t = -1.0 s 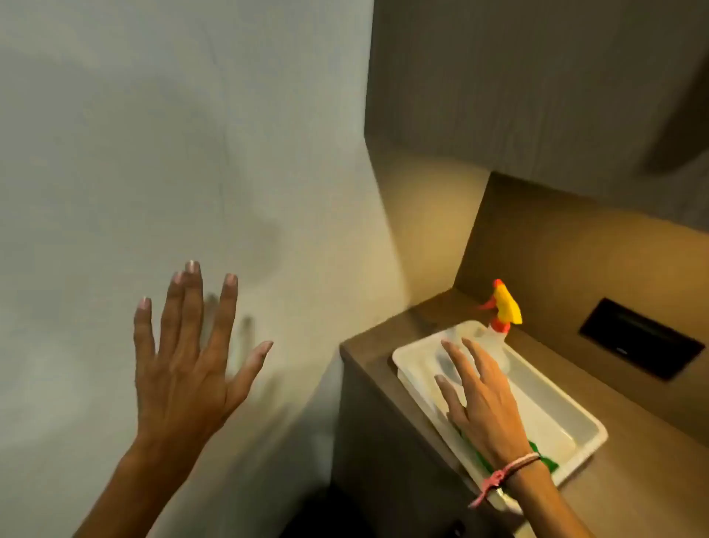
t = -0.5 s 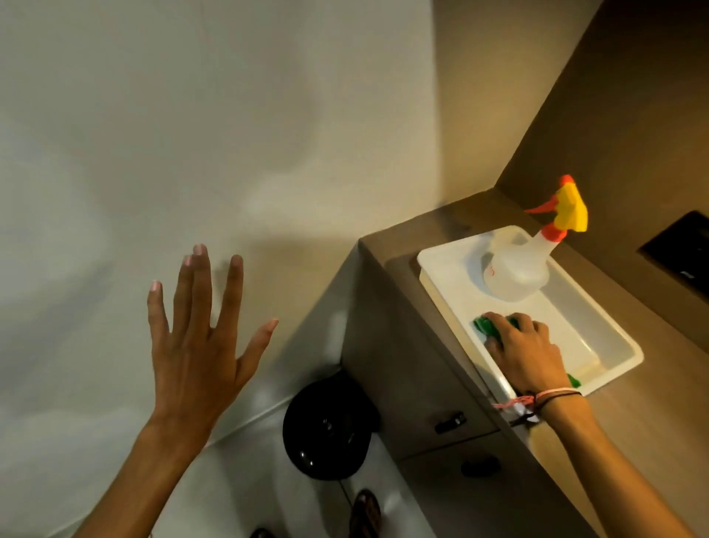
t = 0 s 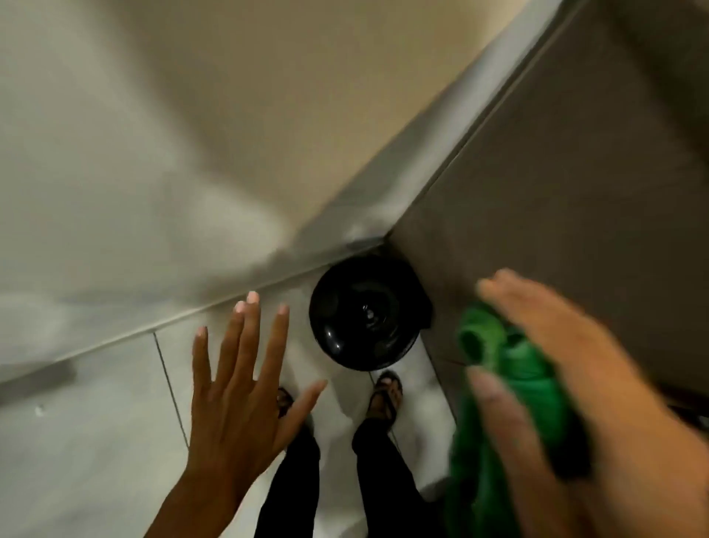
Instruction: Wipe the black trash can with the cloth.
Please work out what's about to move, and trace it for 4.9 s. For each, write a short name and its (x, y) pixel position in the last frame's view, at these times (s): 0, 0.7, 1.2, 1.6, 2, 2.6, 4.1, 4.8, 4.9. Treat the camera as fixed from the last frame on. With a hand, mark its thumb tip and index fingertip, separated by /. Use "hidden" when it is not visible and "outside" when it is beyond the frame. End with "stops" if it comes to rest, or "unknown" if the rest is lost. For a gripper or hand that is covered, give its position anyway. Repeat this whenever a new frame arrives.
green cloth: (515, 422) (378, 305) (372, 319) (389, 335) (391, 322) (357, 315) (350, 292) (363, 345) (364, 349)
left hand: (317, 373)/(280, 308) (354, 346)/(332, 282) (356, 343)/(333, 282) (356, 344)/(333, 281) (355, 347)/(334, 283) (381, 312)/(367, 287) (354, 288)/(348, 266) (358, 343)/(341, 320) (361, 345)/(349, 332)
right hand: (460, 351)/(464, 272) (364, 306)/(376, 284) (363, 322)/(367, 300) (380, 337)/(380, 317) (381, 314)/(387, 295) (381, 299)/(380, 278) (386, 296)/(383, 275) stops

